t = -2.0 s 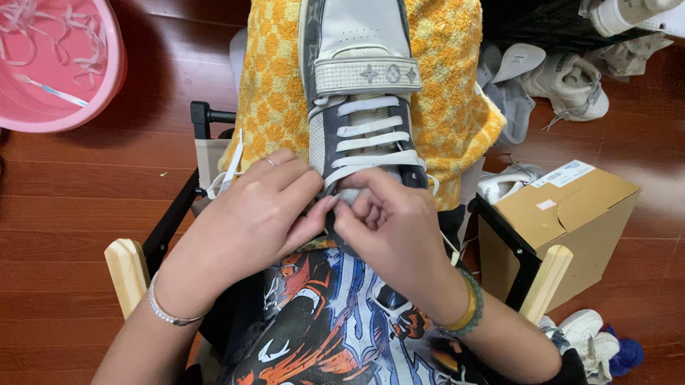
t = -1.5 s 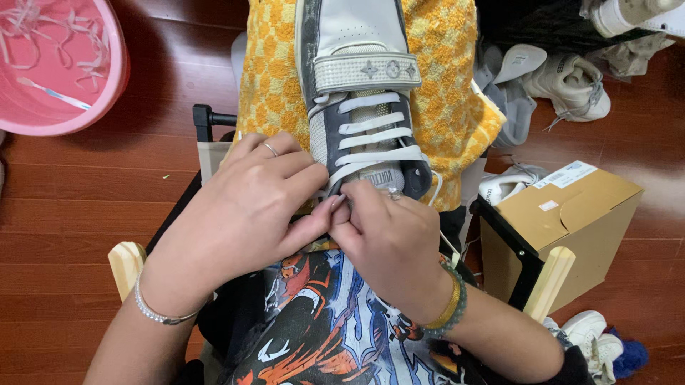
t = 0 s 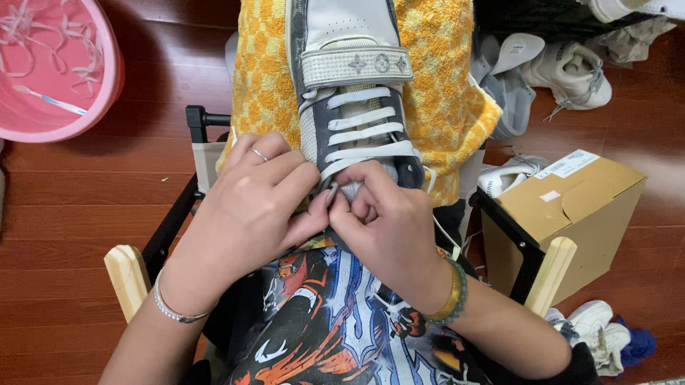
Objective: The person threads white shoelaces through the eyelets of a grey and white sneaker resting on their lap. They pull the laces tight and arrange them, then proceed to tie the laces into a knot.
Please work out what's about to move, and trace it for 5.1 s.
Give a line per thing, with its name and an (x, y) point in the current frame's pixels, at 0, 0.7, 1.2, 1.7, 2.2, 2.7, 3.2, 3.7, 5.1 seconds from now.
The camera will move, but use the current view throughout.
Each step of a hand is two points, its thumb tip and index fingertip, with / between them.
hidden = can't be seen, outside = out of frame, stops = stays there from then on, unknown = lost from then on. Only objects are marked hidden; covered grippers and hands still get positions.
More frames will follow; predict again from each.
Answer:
right hand: (336, 193)/(344, 184) (336, 199)/(337, 195) (332, 205)/(338, 197) (330, 196)/(335, 188) (339, 182)/(351, 179) (347, 189)/(339, 189) (338, 218)/(355, 220) (362, 243)/(351, 221) (445, 308)/(407, 303)

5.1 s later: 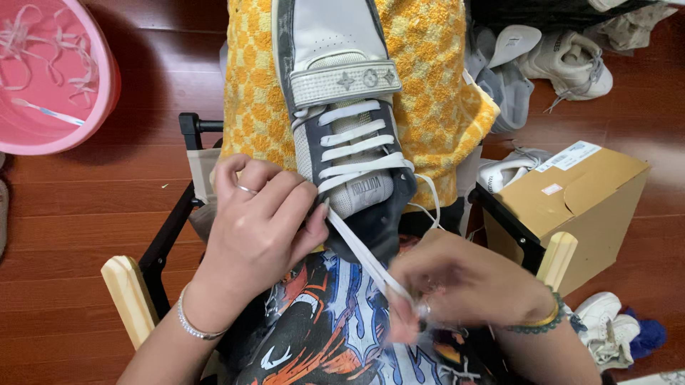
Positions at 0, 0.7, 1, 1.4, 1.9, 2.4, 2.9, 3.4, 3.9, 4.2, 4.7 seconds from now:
grey and white sneaker: (345, 107) (342, 105) (341, 108) (334, 109) (342, 108) (339, 110) (335, 112) (323, 114) (330, 111) stops
white shoelace: (356, 171) (351, 169) (351, 168) (346, 170) (358, 170) (384, 168) (380, 169) (358, 169) (367, 166) (383, 173) (388, 172)
left hand: (322, 209)/(311, 195) (317, 201)/(302, 193) (317, 206)/(305, 193) (304, 202)/(290, 193) (346, 233)/(346, 205) (370, 207)/(377, 179) (389, 208)/(375, 196) (377, 199)/(358, 205) (358, 213)/(362, 191) (345, 223)/(375, 194) (350, 208)/(365, 185)
right hand: (438, 314)/(404, 309) (376, 289)/(358, 216) (331, 215)/(343, 187) (414, 359)/(397, 346) (414, 217)/(435, 167) (421, 179)/(428, 174) (406, 207)/(404, 171) (378, 212)/(387, 184) (393, 207)/(401, 183) stops

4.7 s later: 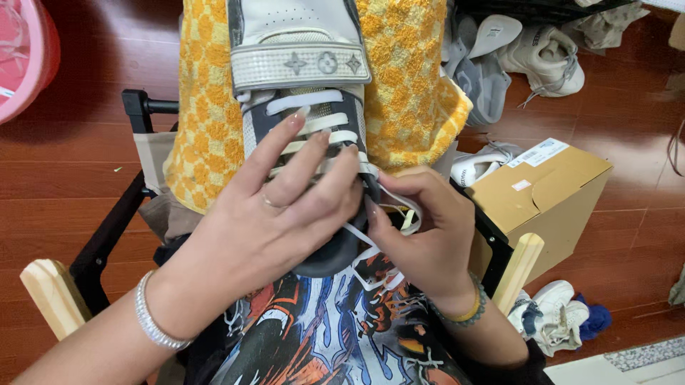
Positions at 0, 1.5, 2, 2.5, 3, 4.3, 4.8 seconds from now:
grey and white sneaker: (303, 102) (291, 97) (299, 89) (294, 90) (293, 92) (310, 103) (307, 100)
white shoelace: (364, 169) (335, 157) (344, 154) (344, 156) (345, 153) (360, 168) (348, 162)
left hand: (322, 209)/(339, 184) (343, 198)/(321, 198) (348, 199)/(326, 193) (343, 203)/(326, 185) (347, 200)/(327, 167) (344, 201)/(339, 171) (361, 199)/(346, 196)
right hand: (370, 210)/(380, 180) (362, 187)/(366, 179) (373, 185)/(374, 175) (360, 199)/(372, 172) (358, 202)/(379, 182) (373, 230)/(374, 215) (443, 218)/(436, 192)

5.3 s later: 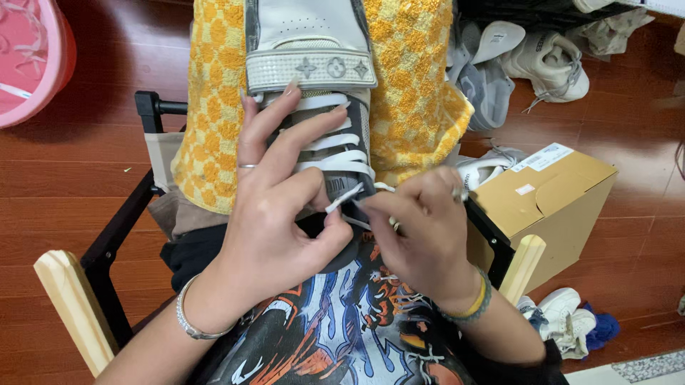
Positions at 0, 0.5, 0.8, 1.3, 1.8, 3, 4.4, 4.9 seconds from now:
grey and white sneaker: (312, 102) (316, 102) (321, 106) (320, 106) (321, 103) (328, 102) (342, 107) (330, 110)
white shoelace: (342, 165) (351, 163) (352, 171) (352, 170) (343, 170) (350, 171) (332, 177) (320, 180)
left hand: (337, 212)/(307, 220) (341, 217)/(329, 198) (357, 209)/(341, 201) (352, 200)/(338, 202) (342, 214)/(318, 213) (342, 250)/(321, 230) (130, 318)/(115, 298) (261, 349)/(256, 324)
right hand: (372, 206)/(371, 197) (368, 203)/(366, 188) (340, 244)/(343, 239) (369, 219)/(369, 202) (371, 207)/(366, 202) (370, 202)/(370, 193) (372, 210)/(414, 192) (362, 224)/(342, 180)

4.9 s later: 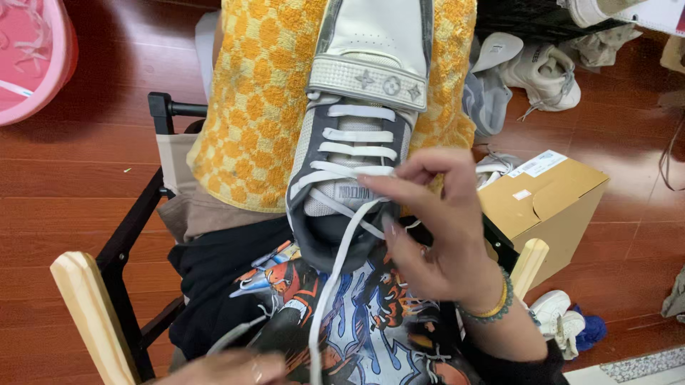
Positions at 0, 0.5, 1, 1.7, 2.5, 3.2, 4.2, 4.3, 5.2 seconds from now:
grey and white sneaker: (361, 111) (362, 110) (346, 107) (355, 110) (357, 112) (359, 115) (354, 113) (349, 110) (344, 106)
white shoelace: (348, 180) (336, 181) (329, 179) (338, 163) (331, 215) (313, 221) (348, 265) (346, 266) (358, 244)
left hand: (290, 347)/(286, 322) (316, 201)/(292, 206) (326, 227)/(303, 214) (336, 235)/(316, 213) (312, 221)/(299, 214) (326, 268)/(295, 204) (318, 239)/(299, 213) (318, 294)/(306, 260) (375, 199)/(399, 166)
right hand: (385, 224)/(371, 181) (371, 185)/(348, 173) (360, 209)/(331, 180) (321, 222)/(327, 209) (318, 254)/(333, 242) (309, 269)/(316, 242) (318, 233)/(301, 182) (311, 230)/(291, 201) (378, 216)/(404, 175)

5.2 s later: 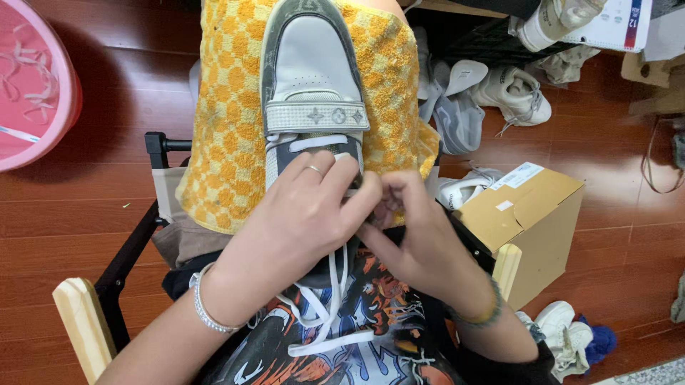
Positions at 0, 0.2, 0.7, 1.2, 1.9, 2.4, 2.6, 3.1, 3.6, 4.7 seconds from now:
grey and white sneaker: (316, 134) (318, 129) (320, 128) (317, 127) (317, 132) (323, 132) (323, 133) (320, 151) (320, 157) (330, 148)
white shoelace: (337, 255) (346, 190) (344, 212) (354, 198) (355, 200) (355, 187) (361, 195) (355, 193) (356, 188) (359, 205)
left hand: (349, 212)/(365, 182) (347, 207)/(375, 181) (340, 210)/(360, 169) (338, 196)/(377, 142) (337, 197)/(377, 142) (324, 196)/(370, 140) (323, 197)/(365, 141) (315, 210)/(351, 161) (309, 205)/(342, 172) (320, 191)/(328, 182)
right hand: (358, 229)/(376, 190) (363, 215)/(372, 164) (360, 199)/(365, 178) (372, 197)/(378, 184) (366, 185)/(384, 156) (388, 166)/(411, 139) (415, 174)/(437, 191) (408, 169)/(435, 143) (446, 150)/(444, 141) (513, 211)/(476, 146)

